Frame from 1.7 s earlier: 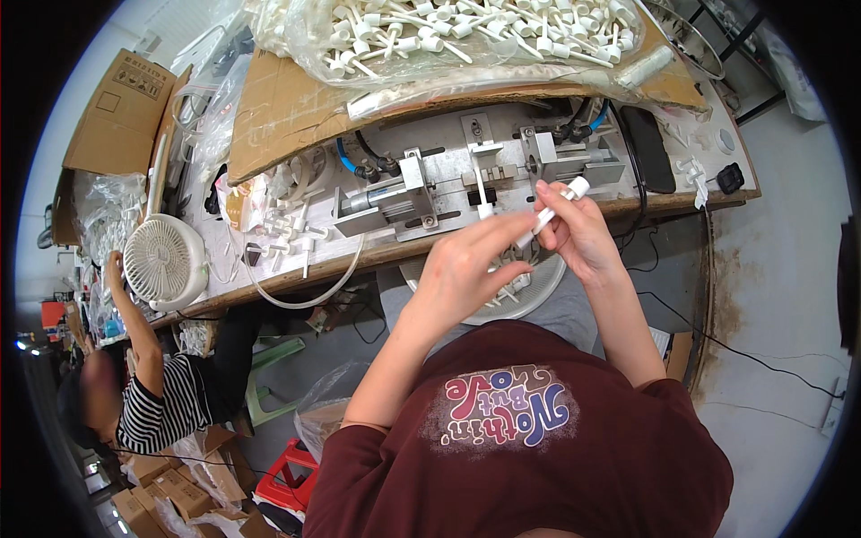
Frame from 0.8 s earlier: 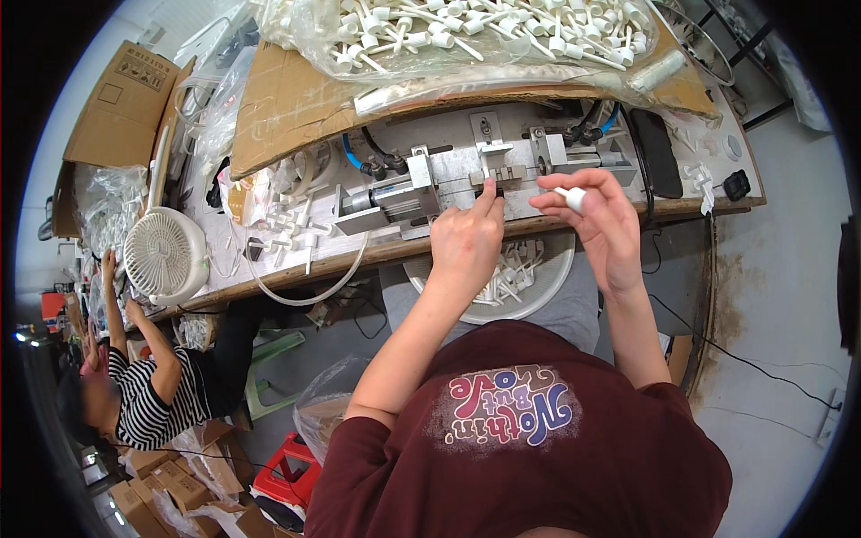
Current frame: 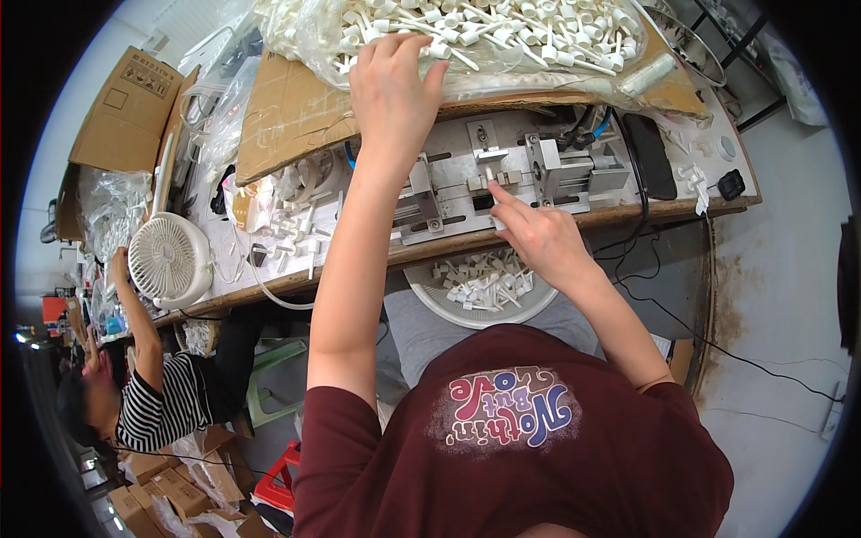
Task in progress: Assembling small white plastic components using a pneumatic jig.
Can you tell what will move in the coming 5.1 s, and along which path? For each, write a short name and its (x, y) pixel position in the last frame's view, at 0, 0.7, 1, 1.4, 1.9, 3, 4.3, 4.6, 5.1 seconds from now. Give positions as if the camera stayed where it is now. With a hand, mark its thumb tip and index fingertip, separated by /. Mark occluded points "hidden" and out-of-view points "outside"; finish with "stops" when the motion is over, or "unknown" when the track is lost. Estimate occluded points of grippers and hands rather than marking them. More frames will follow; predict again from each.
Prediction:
white plastic stem with cap: (492, 186) (485, 177) (483, 175) (507, 249) hidden hidden hidden hidden hidden
white plastic stem with cap: (435, 50) (463, 59) (446, 90) (488, 192) (491, 198) hidden hidden hidden hidden
white plastic stem with cap: hidden hidden hidden hidden hidden (541, 188) (490, 207) (487, 185) (484, 178)
white plastic stem with cap: hidden hidden hidden hidden hidden (558, 199) (567, 191) (558, 193) (532, 204)
left hand: (448, 62)/(428, 43) (476, 71)/(457, 55) (463, 124)/(451, 92) (491, 234)/(490, 208) (498, 237)/(497, 217) (524, 252)/(523, 227) (496, 243)/(497, 222) (497, 227)/(498, 209) (504, 213)/(497, 191)
right hand: (508, 233)/(506, 215) (496, 227)/(497, 210) (493, 233)/(491, 204) (489, 33)/(482, 12) (497, 48)/(491, 36) (520, 196)/(520, 210) (532, 222)/(545, 188) (537, 225)/(546, 191) (535, 235)/(537, 213)

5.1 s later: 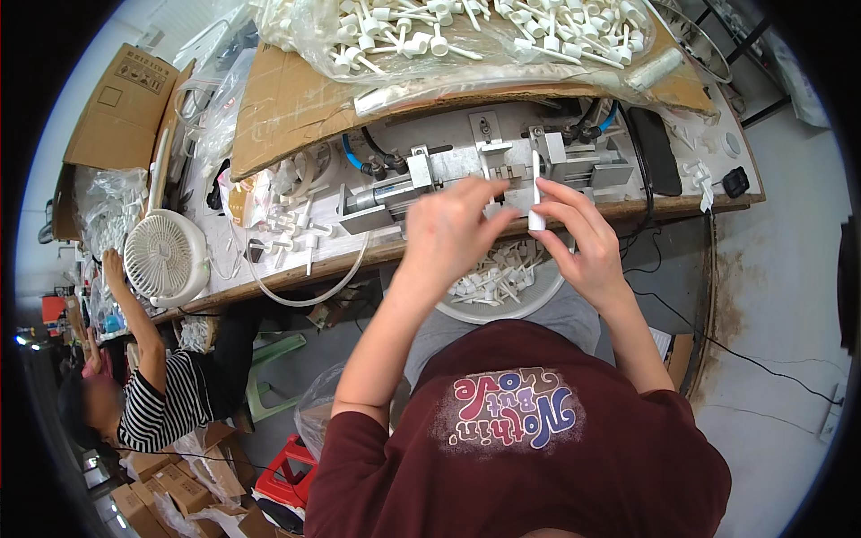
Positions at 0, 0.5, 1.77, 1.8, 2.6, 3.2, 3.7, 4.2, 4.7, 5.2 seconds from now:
white plastic stem with cap: (535, 199) (486, 178) hidden hidden hidden hidden hidden hidden hidden hidden
white plastic stem with cap: hidden (436, 22) (458, 96) (466, 106) (487, 168) (486, 168) (513, 236) hidden hidden hidden
bunch of white plastic stems: hidden hidden (510, 47) (506, 46) (473, 41) outside (550, 150) (557, 206) (583, 199) (555, 208)
white plastic stem with cap: hidden hidden hidden hidden hidden hidden hidden (495, 199) (487, 176) (489, 184)
left hand: (507, 208)/(499, 185) (450, 52)/(444, 25) (466, 128)/(469, 98) (473, 142)/(477, 111) (492, 223)/(496, 204) (495, 222)/(496, 204) (508, 233)/(497, 197) (504, 230)/(498, 208) (496, 222)/(494, 203) (533, 248)/(526, 217)
right hand: (538, 231)/(541, 209) (503, 220)/(498, 206) (520, 56)/(513, 26) (513, 56)/(505, 28) (501, 45)/(483, 27) outside/(529, 6) (534, 151)/(528, 113) (545, 207)/(539, 192) (572, 195)/(568, 191) (557, 220)/(553, 208)

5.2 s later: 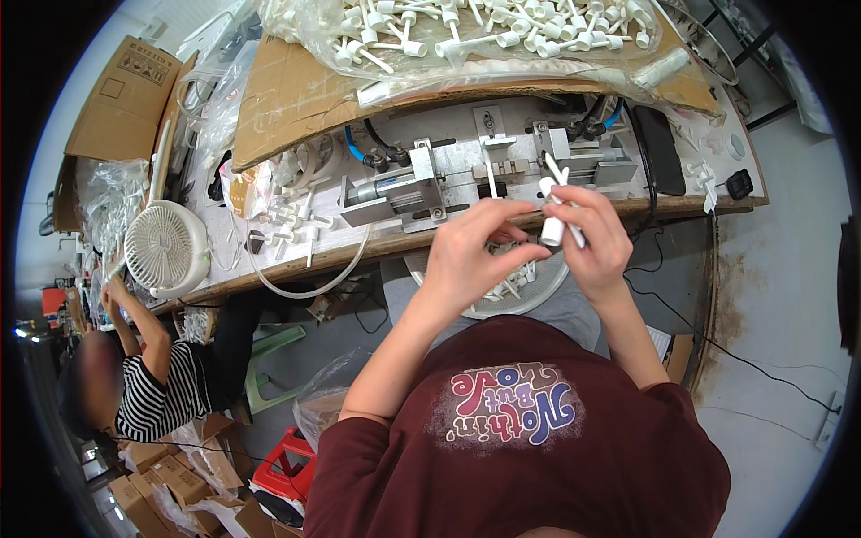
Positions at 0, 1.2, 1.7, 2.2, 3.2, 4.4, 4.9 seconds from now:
bunch of white plastic stems: (557, 204) (563, 220) (559, 219) (559, 203) (503, 191) hidden hidden
white plastic stem with cap: (553, 226) (490, 173) (510, 233) hidden hidden hidden hidden
white plastic stem with cap: hidden (553, 233) (547, 233) (487, 178) (501, 244) hidden hidden
left hand: (534, 245)/(527, 213) (497, 218)/(499, 198) (514, 260)/(513, 229) (495, 229)/(496, 207) (506, 282)/(503, 258) (509, 302)/(506, 283) (512, 308)/(511, 293)
right hand: (558, 217)/(554, 204) (545, 213)/(557, 210) (538, 210)/(552, 216) (571, 197)/(549, 190) (512, 223)/(509, 203) (549, 37)/(516, 8) (519, 43)/(499, 31)

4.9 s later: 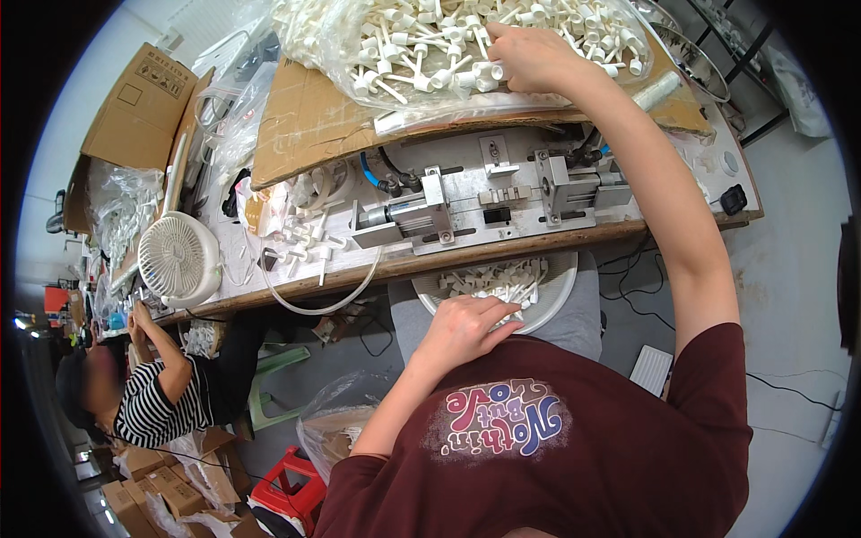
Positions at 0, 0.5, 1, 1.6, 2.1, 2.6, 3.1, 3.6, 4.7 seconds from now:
bunch of white plastic stems: (490, 73) (488, 66) (491, 67) (544, 92) (558, 201) (587, 196) (574, 221) (564, 237) (572, 228)
white plastic stem with cap: hidden hidden hidden hidden (529, 259) (497, 205) (494, 195) hidden hidden
white plastic stem with cap: hidden hidden hidden hidden hidden hidden hidden (516, 225) (496, 208)
left hand: (516, 326)/(515, 311) (514, 326)/(513, 313) (519, 327)/(514, 310) (498, 245)/(490, 214) (525, 289)/(527, 250) (505, 243)/(505, 225) (506, 241)/(505, 220) (523, 259)/(519, 234) (537, 256)/(534, 221)
right hand: (524, 74)/(505, 63) (512, 77)/(502, 60) (516, 72)/(516, 57) (533, 97)/(532, 88) (533, 212)/(537, 198) (562, 197)/(566, 187) (559, 221)/(559, 200) (546, 228)/(549, 211) (553, 235)/(546, 227)

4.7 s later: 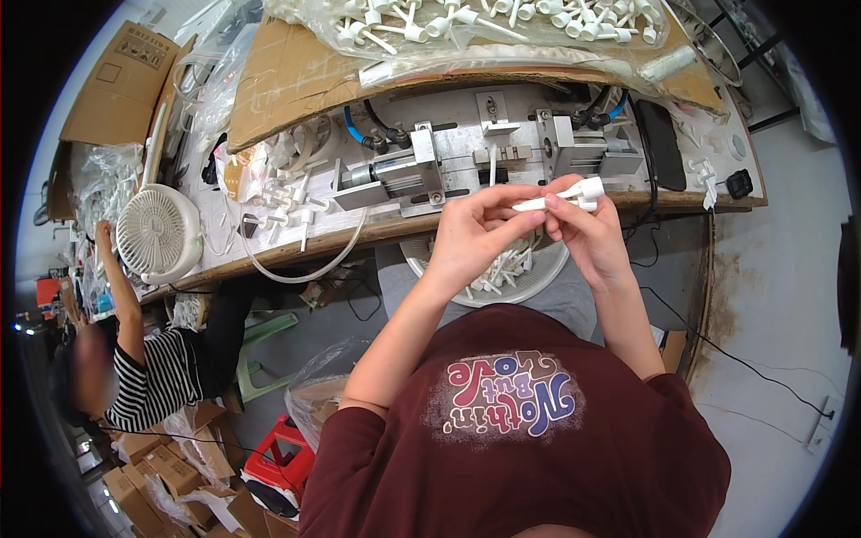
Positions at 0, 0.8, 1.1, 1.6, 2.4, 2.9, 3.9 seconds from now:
bunch of white plastic stems: (576, 194) (594, 188) (590, 191) (555, 213) (552, 187) (519, 176) (498, 177)
white plastic stem with cap: (535, 204) (493, 157) (493, 154) (493, 180) hidden hidden hidden
white plastic stem with cap: hidden hidden hidden (547, 228) (492, 156) (495, 170) hidden
left hand: (536, 222)/(533, 184) (501, 206)/(503, 184) (500, 204)/(501, 183) (553, 257)/(548, 214) (501, 204)/(503, 183) (503, 219)/(502, 198) (509, 286)/(501, 272)
right hand: (554, 200)/(546, 192) (574, 184)/(573, 165) (569, 189)/(570, 172) (553, 214)/(546, 190) (538, 214)/(551, 179) (526, 208)/(526, 186) (493, 101)/(487, 87)

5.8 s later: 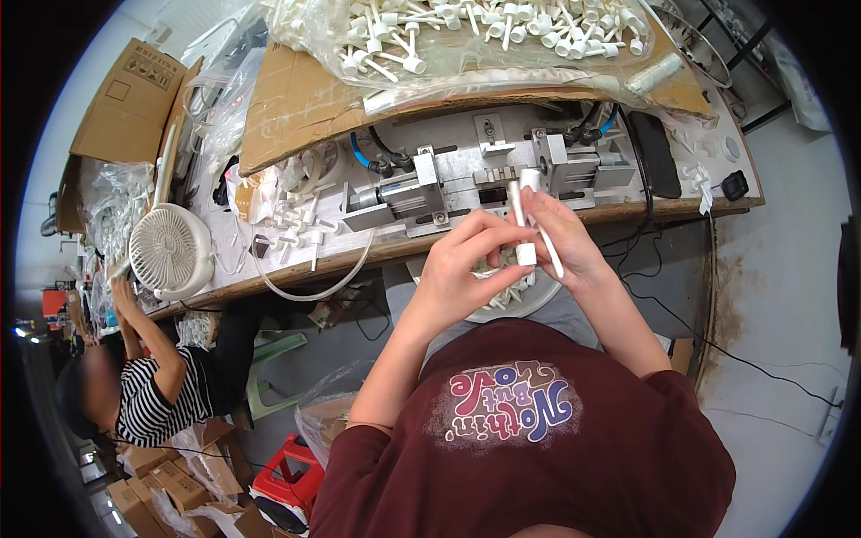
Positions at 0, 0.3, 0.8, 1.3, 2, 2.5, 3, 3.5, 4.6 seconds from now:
white plastic stem with cap: (522, 229) (494, 198) (489, 168) (490, 175) hidden hidden hidden hidden hidden
white plastic stem with cap: (549, 249) (567, 225) (567, 231) (565, 233) (496, 204) (488, 170) (489, 171) (503, 265) hidden
white plastic stem with cap: (530, 182) (573, 171) (579, 180) (582, 175) (595, 193) (571, 203) (526, 201) (494, 180) (492, 235)
left hand: (520, 269)/(527, 235) (502, 237)/(507, 209) (495, 213)/(496, 197) (526, 228)/(517, 207) (502, 233)/(504, 209) (498, 216)/(501, 195) (499, 216)/(499, 196) (506, 295)/(504, 271) (506, 302)/(496, 283)
right hand: (530, 181)/(514, 206) (560, 166)/(543, 183) (569, 181)/(549, 181) (576, 181)/(556, 167) (594, 199)/(581, 172) (572, 211)/(564, 187) (529, 230)/(525, 203) (513, 227)/(502, 203) (585, 39)/(558, 16)

